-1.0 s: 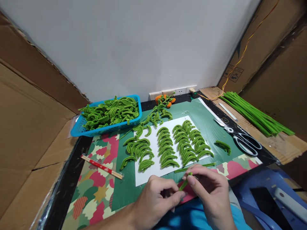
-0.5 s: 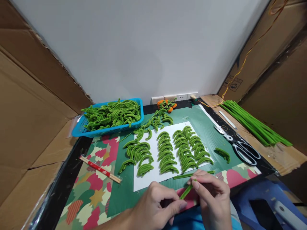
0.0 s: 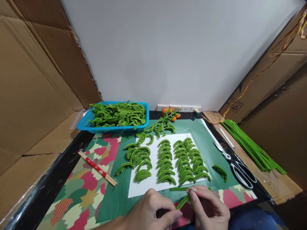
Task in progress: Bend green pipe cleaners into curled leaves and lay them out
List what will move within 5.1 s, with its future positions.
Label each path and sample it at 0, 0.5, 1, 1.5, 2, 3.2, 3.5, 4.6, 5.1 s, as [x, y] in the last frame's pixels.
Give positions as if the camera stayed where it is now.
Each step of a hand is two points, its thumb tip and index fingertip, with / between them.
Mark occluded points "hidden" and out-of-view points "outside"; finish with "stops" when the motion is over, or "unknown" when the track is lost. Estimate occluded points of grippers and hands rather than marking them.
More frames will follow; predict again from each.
short folded green pipe cleaner: [183, 203] [182, 194] [184, 197] [180, 199] [184, 200] [183, 194] [182, 194] [182, 202] [180, 199]
left hand: [181, 211]/outside [182, 211]/outside [182, 207]/[178, 219] [178, 199]/[175, 216] [183, 213]/[181, 188] [183, 201]/[178, 186] [185, 201]/[177, 198] [181, 197]/[176, 207] [184, 196]/[175, 203]
right hand: [191, 193]/[191, 192] [181, 197]/[179, 195] [187, 193]/[184, 189] [188, 204]/[180, 190] [191, 202]/[187, 189] [190, 203]/[186, 201] [189, 202]/[184, 199] [191, 209]/[186, 211] [198, 206]/[185, 205]

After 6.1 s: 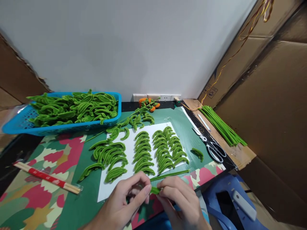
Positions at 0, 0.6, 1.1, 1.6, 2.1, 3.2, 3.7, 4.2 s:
right hand: [162, 196]/[157, 201] [165, 190]/[159, 198] [167, 189]/[160, 200] [166, 193]/[160, 204] [157, 199]/[155, 189] [158, 193]/[157, 199] [160, 191]/[156, 191] [159, 193]/[155, 196]

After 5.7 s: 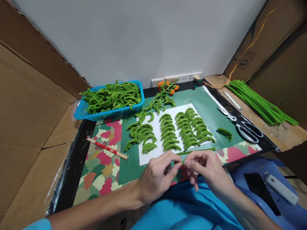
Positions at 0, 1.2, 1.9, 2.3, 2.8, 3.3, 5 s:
short folded green pipe cleaner: [183, 163] [181, 159] [184, 161] [182, 162] [183, 166] [181, 164] [175, 161]
left hand: [180, 164]/[181, 166] [182, 157]/[181, 161] [183, 159]/[181, 164] [183, 161]/[180, 165] [183, 163]/[179, 169] [177, 166]/[179, 170] [180, 162]/[176, 167]
right hand: [182, 163]/[185, 171] [197, 173]/[181, 163] [187, 163]/[184, 160] [187, 166]/[181, 169] [193, 172]/[182, 165] [182, 166]/[180, 173] [178, 162]/[178, 179]

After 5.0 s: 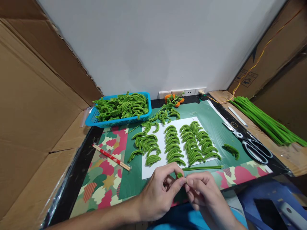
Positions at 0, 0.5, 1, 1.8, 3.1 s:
short folded green pipe cleaner: [181, 176] [188, 176] [188, 174] stops
left hand: [187, 178]/[182, 183] [190, 177]/[186, 183] [189, 176]/[187, 184] [188, 179]/[178, 197] [188, 178]/[180, 197]
right hand: [185, 177]/[183, 197] [195, 180]/[192, 188] [194, 175]/[190, 177] [192, 179]/[187, 172] [193, 178]/[189, 174]

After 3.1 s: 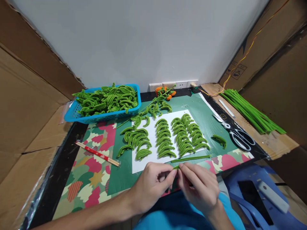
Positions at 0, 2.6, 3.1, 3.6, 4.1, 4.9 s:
short folded green pipe cleaner: [177, 167] [218, 152] stops
long green pipe cleaner: hidden [204, 146] [200, 166] [165, 193] [162, 195] [167, 201]
right hand: [182, 170]/[177, 167] [249, 137]/[242, 145] [252, 171]/[253, 167] [204, 179]/[199, 180] [175, 166]/[172, 166] [172, 168]/[169, 164]

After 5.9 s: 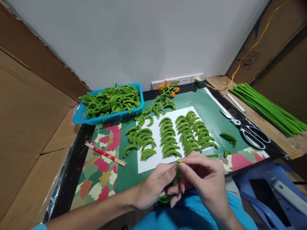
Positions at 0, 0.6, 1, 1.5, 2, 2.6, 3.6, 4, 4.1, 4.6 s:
long green pipe cleaner: [168, 199] [168, 196] [169, 195] [174, 189] [180, 170] [186, 165] [194, 157] [196, 156] stops
left hand: [178, 165]/[183, 191] [179, 165]/[183, 192] [181, 167]/[181, 191] [182, 167]/[181, 192] [178, 159]/[176, 185] [177, 160]/[173, 188] [176, 162]/[173, 182] [180, 163]/[175, 182] [179, 164]/[173, 182] [180, 164]/[175, 186]
right hand: [179, 164]/[177, 166] [178, 163]/[173, 166] [180, 161]/[176, 162] [183, 159]/[178, 162] [191, 152]/[188, 151] [202, 145]/[198, 143] [215, 138]/[209, 139] [217, 138]/[212, 139] [217, 138]/[212, 139] [214, 139]/[212, 140]

